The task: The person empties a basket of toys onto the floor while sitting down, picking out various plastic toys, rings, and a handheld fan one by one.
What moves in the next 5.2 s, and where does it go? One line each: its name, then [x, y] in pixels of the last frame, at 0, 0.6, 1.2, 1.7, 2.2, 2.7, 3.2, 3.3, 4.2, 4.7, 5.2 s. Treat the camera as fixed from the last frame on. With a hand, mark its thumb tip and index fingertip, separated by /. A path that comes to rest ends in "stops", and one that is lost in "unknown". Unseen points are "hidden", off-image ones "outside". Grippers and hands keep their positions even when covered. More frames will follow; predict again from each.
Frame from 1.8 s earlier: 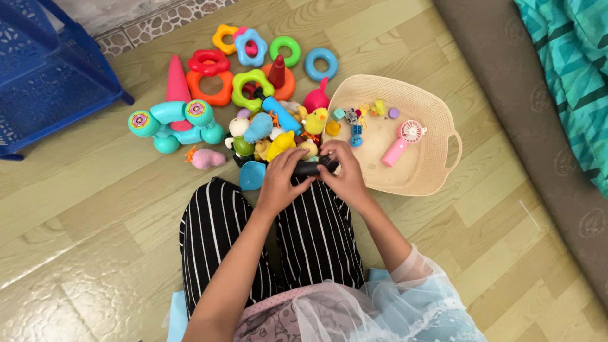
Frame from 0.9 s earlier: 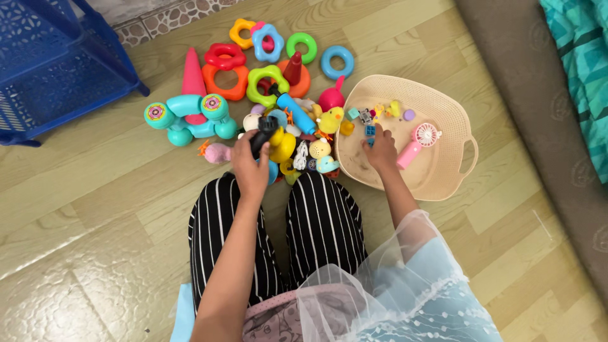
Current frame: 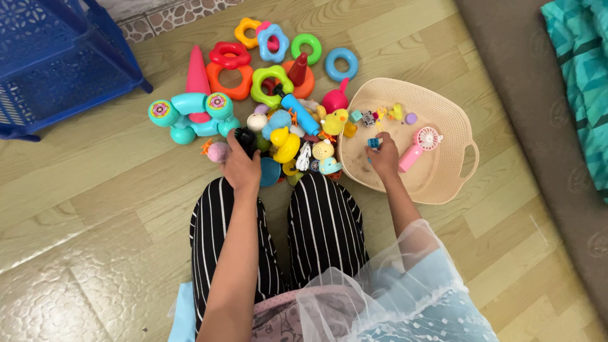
black plastic toy: [245, 142] [243, 142] [236, 153] stops
small blue block: [373, 143] [330, 126] [304, 124] [293, 129] [293, 129] [293, 129] [293, 129] [293, 129] [293, 129] hidden hidden
bunch of small orange, teal and grey toys: [357, 121] [357, 121] [357, 121] [357, 121] [351, 121] [349, 129] [348, 135] [348, 136] [346, 117] [294, 128] [295, 137]
left hand: [259, 154]/[231, 129] [257, 151]/[231, 127] [285, 148]/[262, 121] [290, 152]/[267, 123] [291, 154]/[271, 124] [293, 155]/[273, 125] [293, 156]/[272, 126] [293, 156]/[272, 125] [291, 156]/[270, 127] [285, 158]/[264, 129] [284, 157]/[262, 128]
right hand: [367, 149]/[379, 137] [324, 132]/[334, 113] [296, 133]/[304, 113] [303, 137]/[315, 115] [346, 137]/[358, 110] [343, 146]/[348, 120] [337, 150]/[342, 123] [339, 148]/[343, 130] [332, 122]/[342, 113] [289, 136]/[299, 122] [300, 152]/[314, 114]

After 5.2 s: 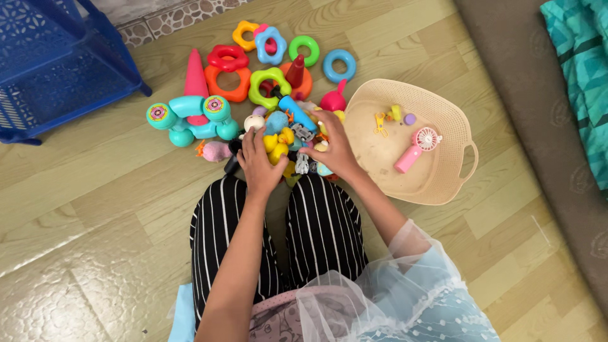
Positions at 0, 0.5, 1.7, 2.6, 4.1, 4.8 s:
bunch of small yellow toys: [389, 117] [389, 117] [383, 121] [314, 123] [322, 79] [322, 79]
right hand: [300, 152]/[314, 113] [389, 130]/[401, 116] [373, 133]/[380, 125] [308, 141]/[317, 128] [399, 156]/[419, 142] [402, 149]/[434, 134]

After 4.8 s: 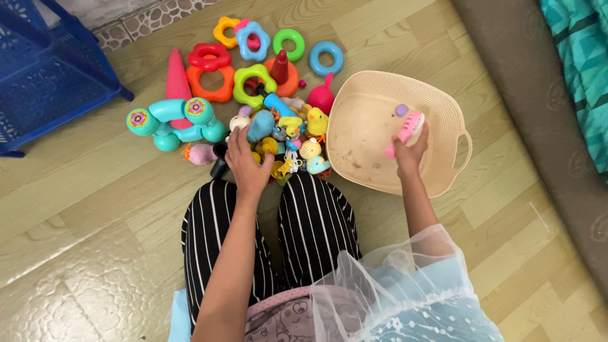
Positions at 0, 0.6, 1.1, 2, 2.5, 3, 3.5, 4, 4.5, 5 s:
pink handheld fan: [407, 133] [331, 121] [272, 134] [276, 137] [261, 144] [263, 142] [263, 141] [250, 137] [215, 134] [229, 129]
small purple cap: [401, 110] [401, 110] [401, 110] [401, 110] [401, 110] [399, 108] [392, 120] [363, 108] [270, 136] [255, 142]
left hand: [268, 153]/[246, 127] [277, 155]/[262, 127] [281, 154]/[269, 129] [279, 153]/[267, 128] [249, 153]/[280, 136] [252, 150]/[285, 135] [251, 148]/[283, 133] [242, 145]/[264, 131] [227, 144]/[206, 129] [239, 144]/[217, 128]
right hand: [395, 137]/[426, 121] [326, 145]/[356, 109] [279, 168]/[292, 127] [341, 141]/[367, 106] [388, 126]/[404, 102] [391, 130]/[402, 110] [386, 125]/[393, 120] [359, 113]/[369, 100] [269, 144]/[271, 126] [256, 150]/[249, 131]

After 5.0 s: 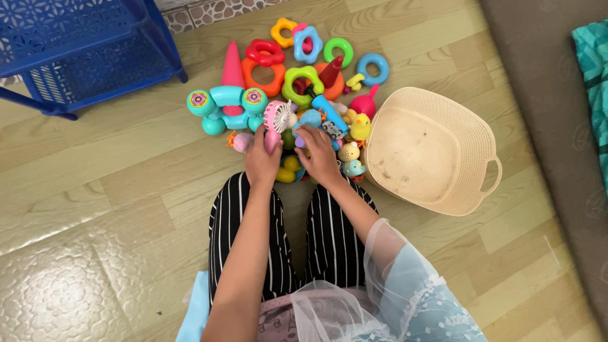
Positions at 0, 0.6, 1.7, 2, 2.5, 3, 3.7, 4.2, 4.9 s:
small blue block: hidden hidden hidden [346, 129] [331, 130] [331, 130] [331, 130] [331, 130] hidden
pink handheld fan: [275, 126] [269, 129] [264, 141] [264, 141] [256, 145] stops
beige plastic basket: [430, 151] [430, 151] [435, 153] [447, 155] [459, 154] stops
blue hand pump: [329, 113] [329, 113] [329, 113] [329, 113] [329, 113] [331, 113] [335, 111] [344, 108] [350, 111]
left hand: [280, 142]/[262, 124] [277, 141]/[254, 123] [325, 157]/[332, 131] [318, 158]/[328, 132] [301, 156]/[301, 134] [300, 159]/[300, 141] [300, 164]/[300, 154] [308, 163]/[309, 138] [227, 112]/[214, 77]
right hand: [298, 150]/[297, 130] [297, 157]/[305, 132] [363, 166]/[365, 148] [377, 167]/[378, 149] [391, 166]/[392, 148] [336, 146]/[338, 125] [330, 144]/[332, 123] [340, 138]/[345, 120] [281, 119]/[288, 94]

